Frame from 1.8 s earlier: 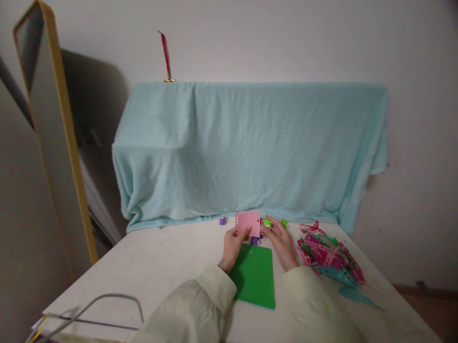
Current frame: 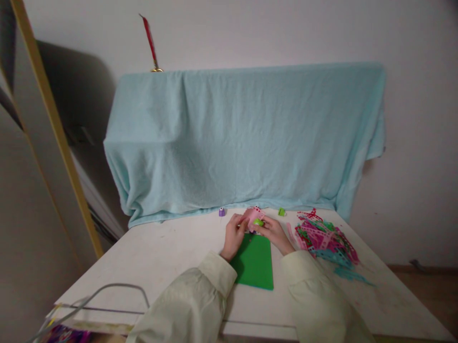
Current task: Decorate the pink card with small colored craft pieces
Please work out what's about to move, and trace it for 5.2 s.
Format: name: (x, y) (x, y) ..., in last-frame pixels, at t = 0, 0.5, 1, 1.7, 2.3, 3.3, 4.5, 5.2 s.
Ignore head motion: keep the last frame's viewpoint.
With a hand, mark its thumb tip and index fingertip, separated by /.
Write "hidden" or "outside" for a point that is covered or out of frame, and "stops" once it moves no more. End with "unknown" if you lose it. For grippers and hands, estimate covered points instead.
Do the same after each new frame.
pink card with punched edges: (253, 218) (256, 220) (254, 214) (244, 211) (240, 210) (244, 211) (236, 207) (243, 212)
green craft punch: (259, 223) (261, 224) (262, 222) (267, 218) hidden (264, 227) hidden hidden
red craft punch: (257, 209) (257, 209) (257, 209) (257, 209) (257, 209) (257, 209) hidden (263, 216)
left hand: (249, 220)/(250, 221) (250, 222)/(252, 227) (252, 221)/(254, 224) (247, 219)/(248, 227) (244, 218)/(248, 226) (247, 219)/(252, 229) (238, 213)/(246, 224) (248, 218)/(250, 227)
right hand: (254, 227)/(255, 224) (257, 227)/(259, 229) (260, 223)/(257, 221) (272, 212)/(265, 218) unknown

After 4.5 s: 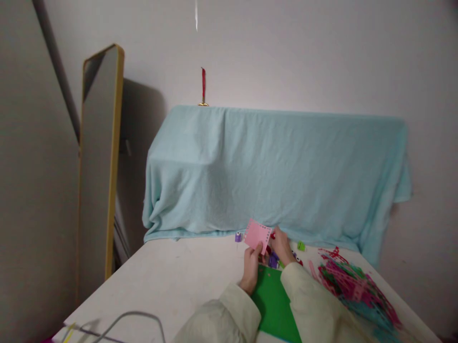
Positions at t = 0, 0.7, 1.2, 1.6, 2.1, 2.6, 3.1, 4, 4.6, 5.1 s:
pink card with punched edges: (258, 235) (264, 242) (264, 241) (264, 242) (264, 242) (269, 246) (270, 247) (266, 244) stops
red craft punch: hidden (291, 250) (279, 258) (289, 265) (292, 260) (291, 264) (290, 262) (295, 258) (294, 269) (299, 260)
left hand: (261, 242)/(268, 256) (271, 250)/(271, 260) (271, 252)/(272, 266) (271, 253)/(273, 268) (271, 251)/(273, 265) (276, 255)/(276, 275) (277, 256)/(276, 275) (273, 253)/(275, 271) stops

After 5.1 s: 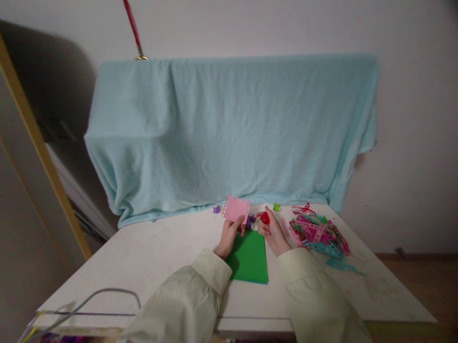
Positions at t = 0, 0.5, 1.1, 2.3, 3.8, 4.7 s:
pink card with punched edges: (236, 210) (236, 210) (241, 210) (248, 211) stops
red craft punch: (265, 218) (253, 218) (254, 217) (252, 223) (251, 229) (252, 230)
right hand: (267, 208)/(257, 217) (254, 216)/(251, 213) (254, 216)/(252, 214) (247, 225)/(248, 226) (249, 224)/(253, 235) (248, 225)/(253, 235)

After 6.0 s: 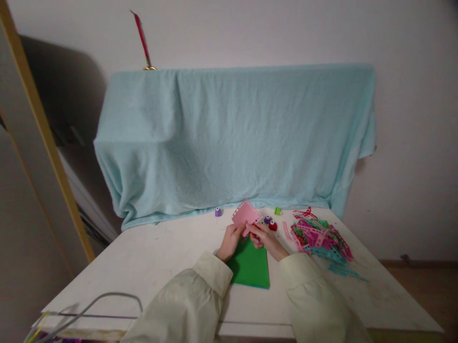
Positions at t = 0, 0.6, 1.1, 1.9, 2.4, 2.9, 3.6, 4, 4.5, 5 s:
red craft punch: (253, 234) (264, 223) (255, 228) (253, 231) stops
right hand: (250, 226)/(251, 235) (263, 214)/(260, 223) (255, 218)/(253, 229) (251, 223)/(250, 231) (246, 229)/(249, 234) (245, 230)/(247, 237) (246, 230)/(250, 238) (246, 230)/(251, 239) (248, 228)/(250, 237) (248, 226)/(250, 236)

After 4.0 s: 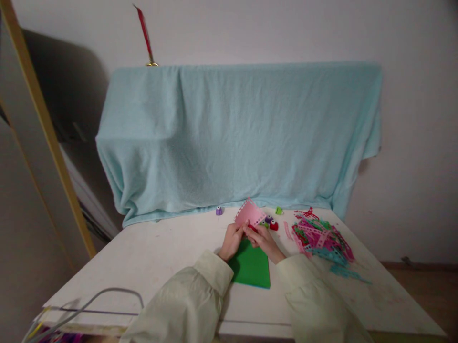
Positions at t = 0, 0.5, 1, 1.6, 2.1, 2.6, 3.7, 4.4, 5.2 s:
left hand: (247, 222)/(248, 237) (247, 223)/(248, 238) (246, 223)/(248, 238) (246, 221)/(246, 235) (246, 222)/(247, 236) (246, 222)/(247, 236) (246, 219)/(245, 230) (247, 222)/(245, 228) (247, 223)/(247, 224)

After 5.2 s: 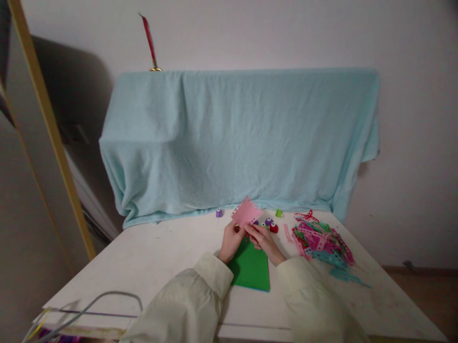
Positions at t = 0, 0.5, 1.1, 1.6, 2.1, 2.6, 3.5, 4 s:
left hand: (247, 225)/(247, 226) (247, 225)/(247, 226) (248, 225)/(248, 227) (248, 225)/(248, 227) (248, 226)/(249, 228) (249, 226)/(249, 227) (246, 224)/(247, 236) (248, 225)/(249, 237)

